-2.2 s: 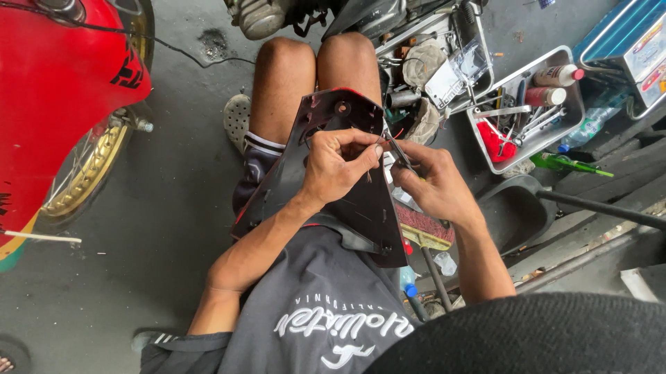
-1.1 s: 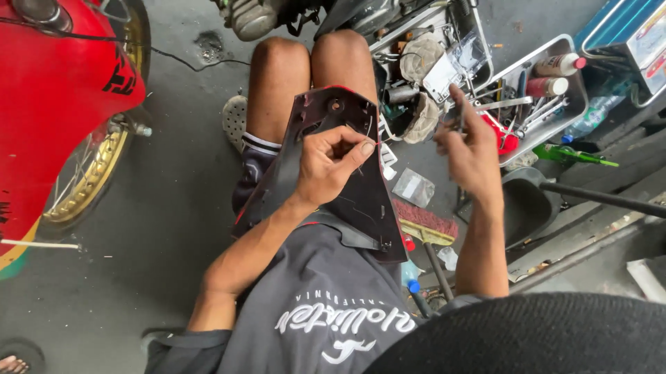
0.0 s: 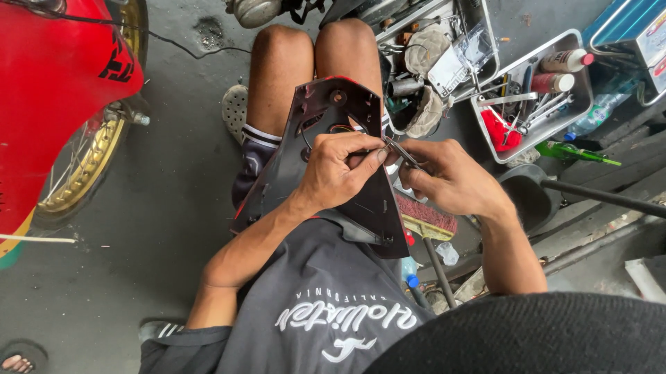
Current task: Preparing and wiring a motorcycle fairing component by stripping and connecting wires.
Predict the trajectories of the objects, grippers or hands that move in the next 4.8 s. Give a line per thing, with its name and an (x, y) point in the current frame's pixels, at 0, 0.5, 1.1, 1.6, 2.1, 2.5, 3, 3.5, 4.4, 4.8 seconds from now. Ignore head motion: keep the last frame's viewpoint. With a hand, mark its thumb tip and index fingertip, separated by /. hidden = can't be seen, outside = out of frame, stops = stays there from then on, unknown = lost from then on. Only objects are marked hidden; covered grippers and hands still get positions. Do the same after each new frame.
yellow-handled cutting pliers: (410, 159) (409, 159) (409, 159) (410, 159) (410, 160) (419, 152) (454, 125) (336, 174) (397, 182) (441, 144)
thin red and yellow wires: (385, 145) (385, 145) (385, 145) (385, 144) (385, 143) (386, 140) (353, 124) (323, 108) (348, 143) (384, 133)
left hand: (383, 147)/(389, 150) (382, 149)/(387, 150) (382, 151)/(388, 153) (383, 150)/(389, 152) (384, 147)/(390, 152) (375, 149)/(381, 156) (343, 118)/(353, 109) (320, 116)/(305, 95) (352, 156)/(357, 144) (381, 150)/(388, 136)
right hand: (407, 173)/(399, 177) (400, 173)/(402, 179) (405, 172)/(392, 170) (406, 173)/(393, 169) (408, 173)/(397, 168) (430, 145)/(417, 123) (435, 131)/(474, 73) (351, 171)/(341, 156) (373, 181)/(375, 165) (406, 143)/(425, 119)

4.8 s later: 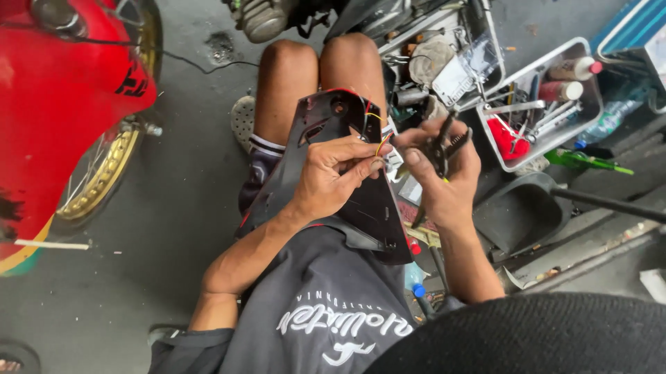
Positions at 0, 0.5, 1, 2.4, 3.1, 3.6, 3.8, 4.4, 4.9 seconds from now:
yellow-handled cutting pliers: (439, 154) (433, 159) (408, 174) (509, 133) (396, 162) (398, 174) (400, 164) stops
thin red and yellow wires: (383, 143) (370, 138) (384, 150) (359, 142) (362, 130) (370, 140) (375, 138) stops
left hand: (380, 160)/(387, 146) (374, 150)/(379, 146) (379, 153)/(381, 150) (352, 152)/(349, 157) (359, 141)/(359, 141) (365, 146)/(366, 144) (369, 152)/(370, 150) (373, 153)/(374, 154) (375, 152)/(376, 153)
right hand: (404, 152)/(422, 129) (398, 151)/(418, 129) (394, 176)/(380, 170) (497, 120)/(494, 105) (382, 168)/(371, 151) (370, 179)/(368, 162) (384, 166)/(377, 173) (385, 165)/(379, 173) (389, 164)/(379, 141)

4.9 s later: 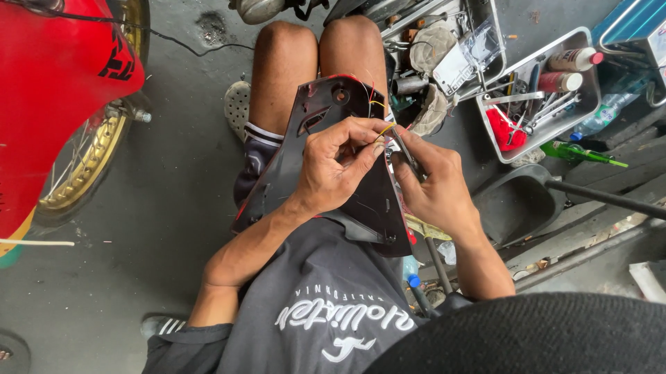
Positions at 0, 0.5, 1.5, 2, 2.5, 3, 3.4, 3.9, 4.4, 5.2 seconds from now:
yellow-handled cutting pliers: (409, 156) (403, 155) (401, 153) (404, 151) (408, 156) (405, 153) (466, 120) (455, 125) (442, 124) (436, 154)
thin red and yellow wires: (384, 132) (379, 128) (378, 128) (380, 127) (381, 126) (379, 130) (378, 119) (398, 131) (398, 138) (387, 135)
left hand: (381, 142)/(381, 144) (378, 142)/(380, 146) (374, 137)/(375, 134) (379, 139)/(381, 137) (380, 138)/(382, 136) (376, 147)/(373, 153) (376, 135)/(376, 138) (394, 149)/(393, 144) (397, 148)/(395, 146) (390, 144)/(392, 146)
right hand: (394, 155)/(385, 131) (402, 143)/(396, 108) (390, 158)/(376, 140) (393, 156)/(381, 127) (394, 154)/(383, 113) (422, 133)/(422, 98) (456, 118)/(500, 60) (410, 123)/(450, 66) (407, 120)/(430, 64) (405, 138)/(417, 105)

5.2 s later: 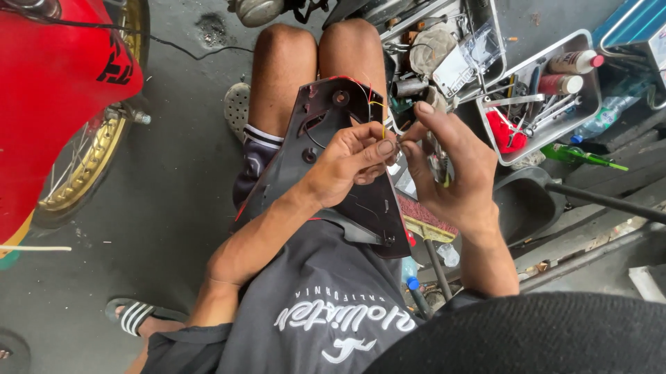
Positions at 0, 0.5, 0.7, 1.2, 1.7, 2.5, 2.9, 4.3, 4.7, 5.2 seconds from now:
yellow-handled cutting pliers: (437, 156) (438, 153) (416, 162) (415, 159) (418, 163) (501, 121) (466, 128) (417, 148) (417, 147) (588, 74)
thin red and yellow wires: (388, 137) (374, 134) (386, 140) (391, 147) (392, 151) (374, 130) (374, 117) (400, 127) (395, 126) (378, 150)
left hand: (391, 146)/(393, 148) (389, 141)/(391, 135) (399, 146)/(399, 140) (399, 146)/(401, 142) (401, 147)/(403, 144) (387, 144)/(391, 136) (390, 129)/(389, 117) (391, 131)/(398, 127) (391, 134)/(396, 129) (375, 149)/(379, 148)
right hand: (406, 140)/(419, 107) (424, 147)/(419, 123) (404, 163)/(390, 164) (404, 161)/(394, 167) (408, 162)/(398, 151) (503, 109)/(501, 86) (452, 125)/(470, 95) (421, 152)/(417, 125) (419, 150)/(412, 125) (559, 78)/(549, 65)

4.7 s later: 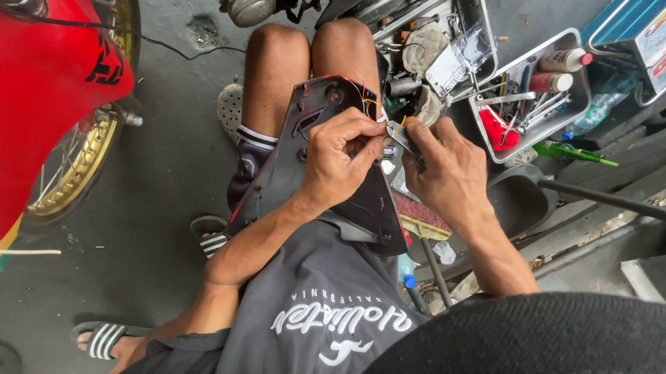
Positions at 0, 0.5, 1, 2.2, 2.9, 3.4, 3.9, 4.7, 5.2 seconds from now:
yellow-handled cutting pliers: (410, 145) (577, 72) hidden hidden hidden hidden hidden hidden hidden
thin red and yellow wires: (388, 125) (372, 149) (343, 126) (374, 137) (364, 138) (360, 146) (344, 144) stops
left hand: (384, 133)/(389, 128) (369, 148)/(372, 147) (337, 126)/(337, 117) (355, 102)/(352, 89) (357, 147)/(352, 140) (363, 171)/(369, 162) (340, 139)/(343, 133) (342, 131)/(343, 134) (334, 140)/(342, 113)
right hand: (413, 149)/(405, 124) (548, 76)/(539, 63) (379, 167)/(402, 141) (386, 162)/(381, 155) (375, 147)/(369, 146) (368, 144)/(364, 146) (349, 146)/(348, 141) (348, 146)/(348, 141) (353, 142)/(353, 137)

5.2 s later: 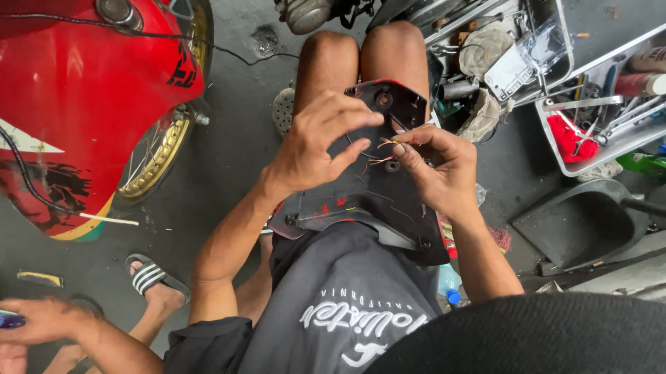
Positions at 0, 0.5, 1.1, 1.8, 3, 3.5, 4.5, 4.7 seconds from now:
thin red and yellow wires: (389, 143) (392, 141) (390, 146) (394, 142) (393, 138) (394, 135) (401, 123) (404, 124)
left hand: (374, 141)/(384, 114) (383, 136)/(378, 135) (383, 139)/(383, 156) (386, 144)/(388, 127) (384, 134)/(383, 128) (376, 123)/(378, 139) (394, 117)/(397, 111) (395, 118)/(394, 112)
right hand: (395, 145)/(395, 139) (394, 143)/(393, 142) (391, 146)/(390, 143) (397, 145)/(397, 140) (403, 140)/(401, 136) (408, 140)/(405, 130) (401, 137)/(405, 120) (401, 134)/(407, 112)

